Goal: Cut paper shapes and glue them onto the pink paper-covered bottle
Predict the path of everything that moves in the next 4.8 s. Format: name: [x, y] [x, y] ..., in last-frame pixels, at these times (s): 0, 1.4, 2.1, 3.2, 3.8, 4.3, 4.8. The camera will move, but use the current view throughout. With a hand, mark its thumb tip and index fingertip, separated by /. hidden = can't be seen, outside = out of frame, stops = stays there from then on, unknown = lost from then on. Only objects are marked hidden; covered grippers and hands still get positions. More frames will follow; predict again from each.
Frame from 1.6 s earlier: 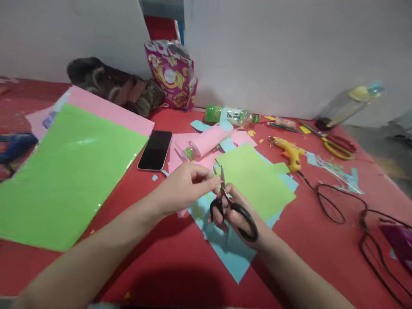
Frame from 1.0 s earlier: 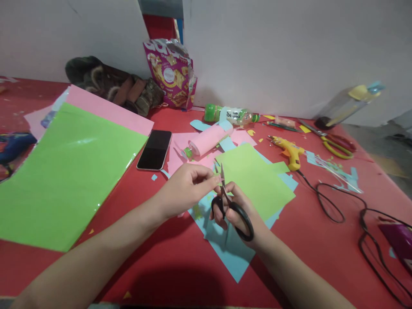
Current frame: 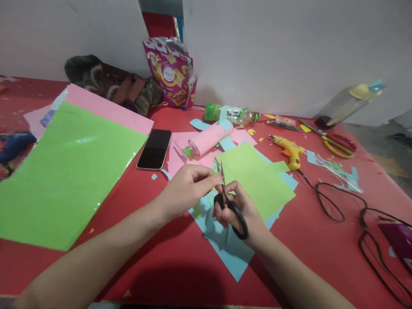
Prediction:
black-handled scissors: [225, 194] [238, 194] [253, 184] [247, 186] [247, 187] [226, 193] [224, 193]
small green paper piece: [218, 172] [218, 209] [229, 187] [224, 192] [227, 191] [216, 172] [218, 175]
left hand: [224, 176]/[220, 194] [213, 214]/[202, 218] [229, 197]/[223, 203] [217, 193]/[215, 203] [224, 194]/[220, 204] [215, 170]/[213, 182] [215, 174]/[211, 188]
right hand: [222, 210]/[225, 196] [220, 219]/[233, 190] [234, 188]/[252, 177] [228, 192]/[246, 180] [227, 193]/[246, 182] [225, 208]/[223, 193] [224, 211]/[224, 198]

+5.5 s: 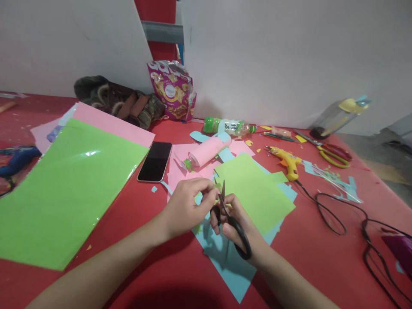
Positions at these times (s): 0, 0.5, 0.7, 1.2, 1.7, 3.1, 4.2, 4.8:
black-handled scissors: [223, 208] [224, 208] [223, 208] [221, 209] [219, 211] [220, 211] [240, 201] [228, 204]
small green paper piece: [218, 188] [218, 187] [217, 187] [215, 187] [213, 189] [211, 185] [223, 207] [213, 192]
left hand: [216, 189]/[212, 202] [216, 189]/[212, 202] [215, 189]/[210, 202] [211, 190]/[204, 204] [210, 191]/[205, 204] [209, 186]/[206, 200] [220, 210]/[208, 221] [213, 193]/[209, 207]
right hand: [226, 225]/[224, 211] [225, 227]/[224, 212] [224, 228]/[224, 212] [222, 231]/[222, 214] [219, 233]/[221, 216] [217, 225]/[218, 210] [222, 210]/[238, 198] [222, 216]/[226, 203]

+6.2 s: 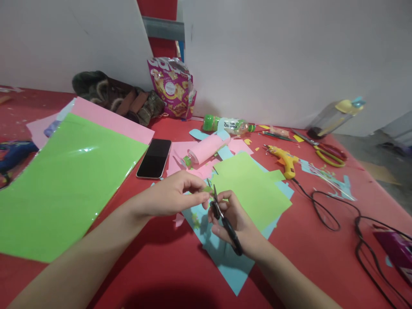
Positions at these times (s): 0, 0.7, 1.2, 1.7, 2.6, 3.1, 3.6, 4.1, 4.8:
small green paper piece: [208, 191] [210, 192] [210, 188] [212, 187] stops
left hand: [209, 196]/[193, 206] [212, 199]/[207, 213] [217, 195]/[208, 210] [215, 192]/[212, 207] [222, 195]/[218, 211] [224, 194]/[219, 211] [223, 195]/[218, 213] [223, 192]/[217, 212] [220, 192]/[215, 211]
right hand: [210, 227]/[216, 204] [215, 232]/[219, 213] [213, 227]/[219, 209] [214, 221]/[221, 209] stops

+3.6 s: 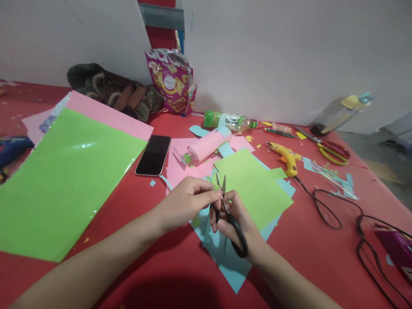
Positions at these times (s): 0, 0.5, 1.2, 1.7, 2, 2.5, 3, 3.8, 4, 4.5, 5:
black-handled scissors: [224, 206] [224, 205] [222, 204] [222, 204] [222, 204] [234, 196] [227, 201] [237, 195] stops
small green paper piece: [217, 188] [217, 187] [215, 186] [214, 186] [214, 186] [216, 205] [213, 217] [222, 203] [223, 202] [224, 202] [220, 196]
left hand: [224, 194]/[218, 213] [224, 191]/[218, 212] [221, 191]/[216, 210] [218, 191]/[214, 208] [218, 191]/[214, 208] [215, 210]/[207, 226] [203, 221]/[194, 222] [216, 201]/[212, 213] [221, 205]/[215, 215] [221, 204]/[214, 214] [218, 193]/[214, 204]
right hand: [219, 222]/[222, 210] [218, 221]/[222, 209] [217, 221]/[222, 208] [215, 221]/[222, 210] [215, 221]/[223, 210] [222, 212]/[232, 196] [210, 225]/[228, 200] [219, 208]/[237, 191] [220, 207]/[238, 191] [219, 207]/[238, 191] [221, 203]/[235, 191]

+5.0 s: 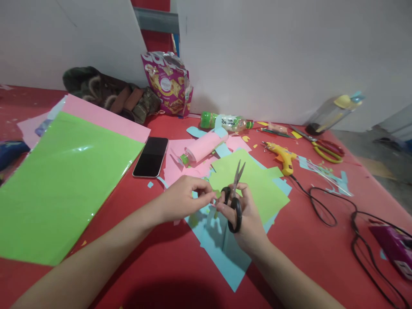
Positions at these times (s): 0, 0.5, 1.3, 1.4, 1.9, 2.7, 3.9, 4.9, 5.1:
black-handled scissors: [233, 193] [215, 203] [215, 200] [215, 200] [215, 202] [212, 203] [211, 206] stops
small green paper piece: [216, 196] [206, 184] [209, 183] [209, 183] [208, 184] [204, 183] [203, 185] stops
left hand: [214, 193]/[211, 204] [207, 178]/[202, 189] [209, 184]/[202, 197] [209, 185]/[202, 196] [208, 185]/[202, 196] [204, 185]/[193, 198] [204, 186]/[192, 200] stops
right hand: [217, 203]/[231, 190] [217, 219]/[217, 203] [222, 222]/[218, 204] [222, 222]/[218, 204] [222, 221]/[216, 204] [217, 219]/[215, 207] stops

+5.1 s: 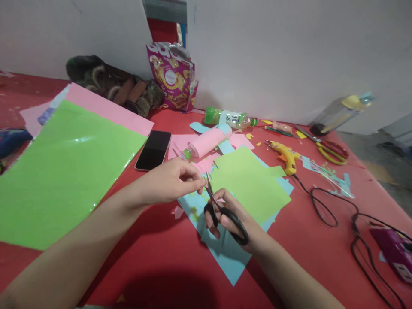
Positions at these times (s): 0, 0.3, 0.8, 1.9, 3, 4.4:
black-handled scissors: [214, 202] [213, 201] [213, 201] [213, 200] [216, 197] [220, 196]
small green paper piece: [206, 181] [206, 181] [205, 180] [206, 181] [210, 178] [216, 175]
left hand: [206, 183]/[194, 196] [205, 182]/[192, 195] [205, 183]/[192, 194] [207, 184]/[197, 197] [213, 181]/[209, 194] [219, 180]/[217, 196]

